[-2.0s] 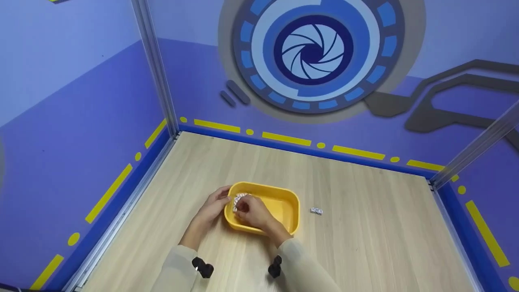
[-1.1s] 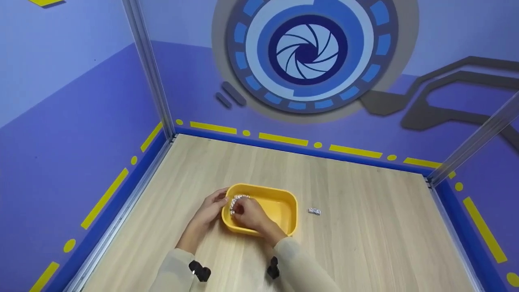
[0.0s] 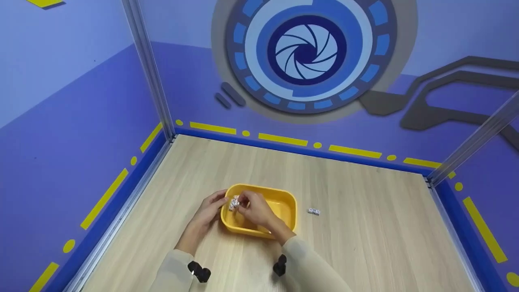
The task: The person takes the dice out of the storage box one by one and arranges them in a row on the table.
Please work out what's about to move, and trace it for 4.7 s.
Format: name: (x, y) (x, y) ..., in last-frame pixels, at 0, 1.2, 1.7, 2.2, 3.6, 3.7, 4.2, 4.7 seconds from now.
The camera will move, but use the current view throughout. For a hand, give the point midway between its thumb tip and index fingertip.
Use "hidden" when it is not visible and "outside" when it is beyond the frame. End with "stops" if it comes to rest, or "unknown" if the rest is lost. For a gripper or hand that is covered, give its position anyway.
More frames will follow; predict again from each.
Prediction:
small white die: (238, 204) (319, 199) (325, 211) (323, 212) hidden hidden (322, 212) (322, 212)
right hand: (241, 207) (321, 202) (328, 214) (326, 216) (312, 198) (305, 195) (267, 191) (245, 196)

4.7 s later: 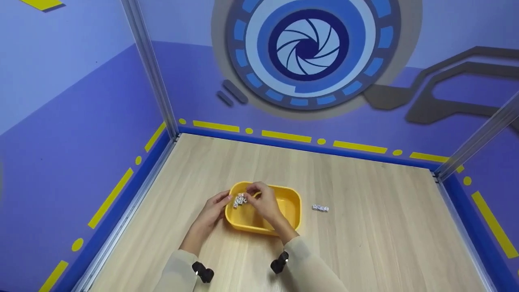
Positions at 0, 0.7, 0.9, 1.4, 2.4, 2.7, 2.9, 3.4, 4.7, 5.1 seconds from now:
small white die: hidden hidden hidden (241, 204) (242, 207) (243, 205) (252, 200) (297, 190) (332, 210) (331, 210)
right hand: (249, 194) (246, 204) (245, 208) (244, 209) (244, 210) (246, 208) (254, 204) (299, 193) (334, 214) (333, 213)

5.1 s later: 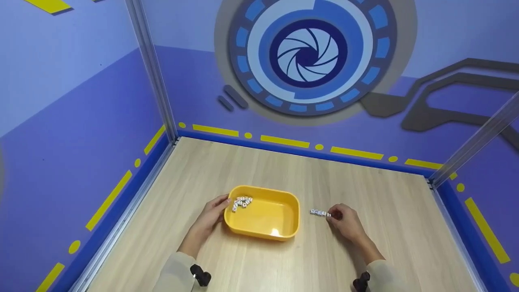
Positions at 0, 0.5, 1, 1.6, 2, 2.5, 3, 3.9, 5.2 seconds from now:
right hand: (330, 218) (328, 217) (327, 217) (326, 216) (325, 204) (293, 197) (264, 199) (249, 204) (249, 211)

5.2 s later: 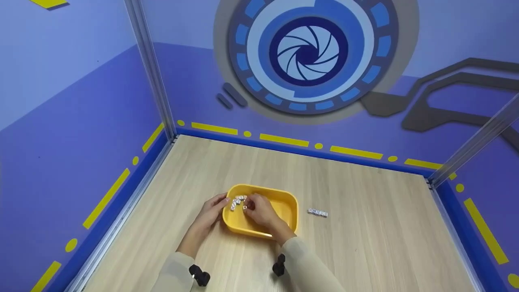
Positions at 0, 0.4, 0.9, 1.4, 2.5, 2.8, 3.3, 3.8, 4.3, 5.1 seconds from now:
small white die: (245, 208) (244, 206) (256, 199) (300, 199) (333, 215) (331, 216) stops
right hand: (248, 210) (246, 209) (258, 203) (303, 203) (335, 218) (333, 219) (332, 219) (331, 218) (332, 218) (316, 201)

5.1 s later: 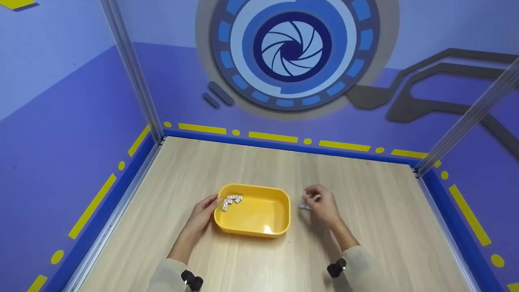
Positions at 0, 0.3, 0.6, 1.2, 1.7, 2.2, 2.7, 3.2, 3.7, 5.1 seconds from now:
small white die: (238, 200) (238, 200) (238, 200) (238, 200) (237, 199) (237, 201) (240, 206) (239, 206) (241, 199) (326, 207)
right hand: (307, 196) (285, 191) (263, 190) (242, 197) (241, 203) (242, 206) (243, 209) (243, 210) (244, 203) (328, 209)

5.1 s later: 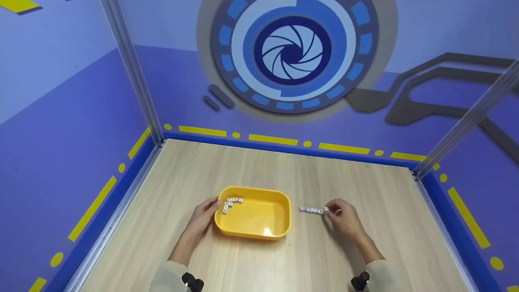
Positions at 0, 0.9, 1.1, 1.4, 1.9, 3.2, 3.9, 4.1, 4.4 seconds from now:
right hand: (328, 212) (326, 216) (326, 215) (326, 214) (324, 215) (310, 199) (254, 195) (248, 195) (245, 197)

